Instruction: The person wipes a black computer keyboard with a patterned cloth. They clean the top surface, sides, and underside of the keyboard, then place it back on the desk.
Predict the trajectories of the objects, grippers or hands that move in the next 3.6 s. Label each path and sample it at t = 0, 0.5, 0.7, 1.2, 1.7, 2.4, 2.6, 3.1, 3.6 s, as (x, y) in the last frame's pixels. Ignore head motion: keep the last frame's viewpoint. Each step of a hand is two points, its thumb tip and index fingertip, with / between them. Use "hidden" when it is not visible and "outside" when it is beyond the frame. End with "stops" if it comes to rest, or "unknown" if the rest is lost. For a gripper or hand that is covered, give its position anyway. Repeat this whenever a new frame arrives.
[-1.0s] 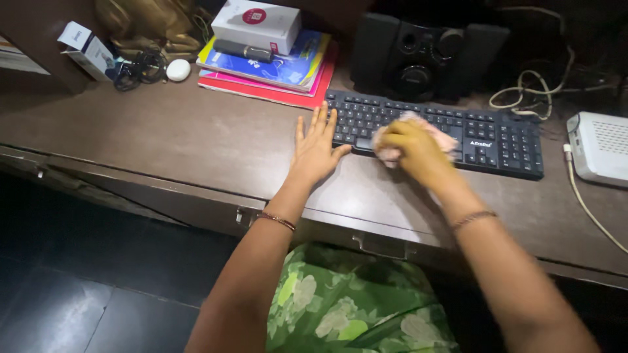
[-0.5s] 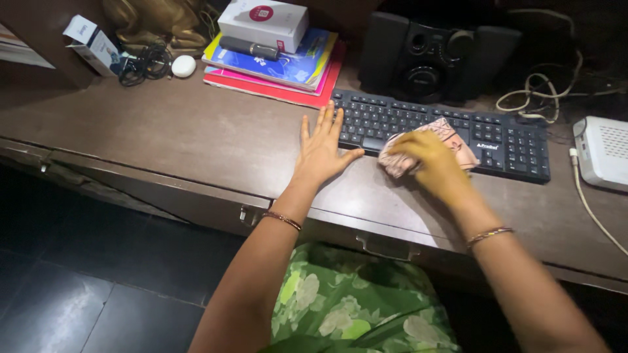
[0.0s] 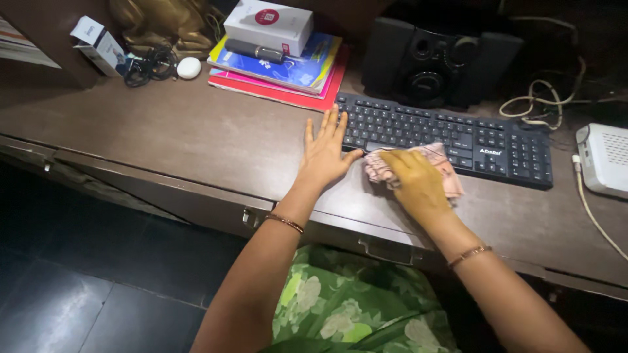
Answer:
pink patterned cloth: (414, 172) (405, 172) (394, 169) (443, 152) (394, 139) (431, 133) (385, 137) (522, 142) (404, 127)
right hand: (391, 177)/(381, 153) (390, 179)/(374, 161) (378, 175)/(363, 151) (444, 157)/(443, 141) (372, 147)/(353, 115) (414, 143)/(417, 106) (374, 147)/(354, 118) (529, 155)/(513, 130) (387, 137)/(384, 102)

